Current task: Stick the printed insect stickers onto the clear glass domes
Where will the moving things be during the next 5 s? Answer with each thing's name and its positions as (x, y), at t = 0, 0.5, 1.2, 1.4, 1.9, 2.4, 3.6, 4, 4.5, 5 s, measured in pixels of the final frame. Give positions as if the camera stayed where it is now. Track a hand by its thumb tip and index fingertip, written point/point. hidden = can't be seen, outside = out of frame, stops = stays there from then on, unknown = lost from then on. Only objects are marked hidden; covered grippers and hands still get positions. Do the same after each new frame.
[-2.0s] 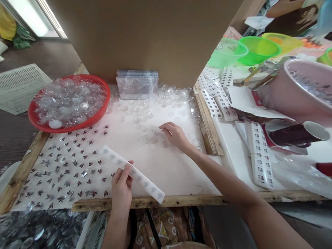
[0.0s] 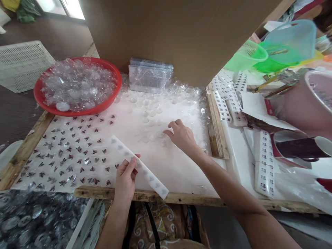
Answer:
right hand: (165, 130)/(168, 129) (149, 141)/(144, 142) (148, 143)/(145, 140) (150, 149)/(148, 144) (136, 142)/(134, 142) (137, 136)/(134, 136) (150, 133)/(147, 131) (153, 124)/(149, 122) (153, 122)/(151, 117) (151, 122)/(149, 122)

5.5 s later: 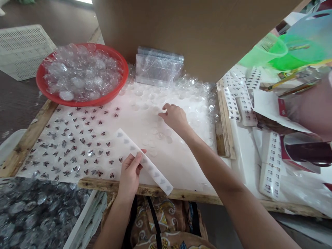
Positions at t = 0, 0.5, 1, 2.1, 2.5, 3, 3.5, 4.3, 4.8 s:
right hand: (160, 114)/(161, 110) (152, 117)/(149, 111) (155, 111)/(151, 109) (150, 110)/(147, 104) (141, 106)/(137, 105) (147, 107)/(145, 108) (158, 111)/(154, 107) (130, 112)/(126, 105) (163, 119)/(159, 115)

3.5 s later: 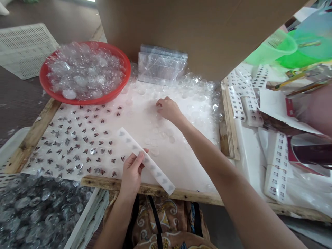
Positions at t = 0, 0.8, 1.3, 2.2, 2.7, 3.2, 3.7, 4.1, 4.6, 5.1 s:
right hand: (161, 110)/(157, 106) (133, 110)/(128, 104) (166, 118)/(162, 114) (163, 115)/(157, 112) (167, 124)/(155, 120) (179, 122)/(172, 117) (178, 115)/(173, 114) (177, 117)/(174, 111) (172, 115)/(167, 117) (163, 125)/(161, 120)

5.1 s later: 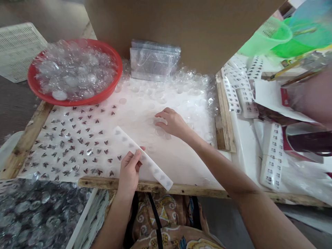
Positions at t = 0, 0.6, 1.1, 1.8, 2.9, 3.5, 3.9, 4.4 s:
right hand: (159, 122)/(156, 117) (163, 124)/(156, 125) (160, 125)/(152, 123) (162, 124)/(154, 124) (169, 117)/(162, 117) (165, 121)/(162, 119) (159, 138)/(155, 136) (181, 127)/(179, 118)

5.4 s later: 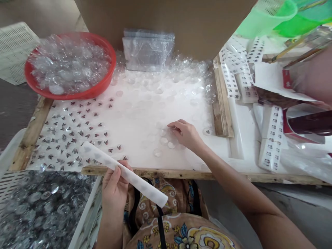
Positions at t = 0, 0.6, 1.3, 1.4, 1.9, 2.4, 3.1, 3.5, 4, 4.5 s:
white sticker strip: (124, 174) (132, 184) (144, 186) (144, 185) (146, 183) stops
left hand: (120, 168)/(124, 165) (126, 177)/(128, 172) (137, 179)/(136, 173) (138, 178)/(136, 172) (139, 175)/(139, 170) (140, 174)/(140, 170) (138, 176)/(139, 171) (139, 176)/(140, 171) stops
right hand: (174, 130)/(168, 128) (190, 131)/(180, 127) (187, 129)/(182, 126) (188, 133)/(177, 131) (182, 133)/(172, 134) (162, 136)/(157, 132) (171, 130)/(169, 125) (166, 131)/(162, 131) (166, 135)/(163, 135) (164, 122)/(160, 125)

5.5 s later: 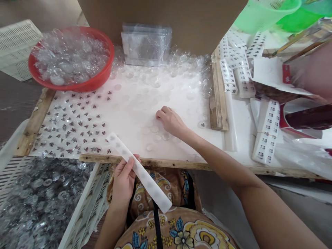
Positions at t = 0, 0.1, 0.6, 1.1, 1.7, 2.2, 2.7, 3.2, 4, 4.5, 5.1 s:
right hand: (163, 117)/(157, 120) (162, 116)/(157, 119) (164, 117)/(162, 118) (167, 126)/(165, 125) (165, 156)/(158, 157) (161, 145)/(160, 146) (167, 131)/(162, 132) (158, 140)/(157, 134) (159, 143)/(156, 140) (161, 137)/(159, 136) (165, 130)/(162, 133)

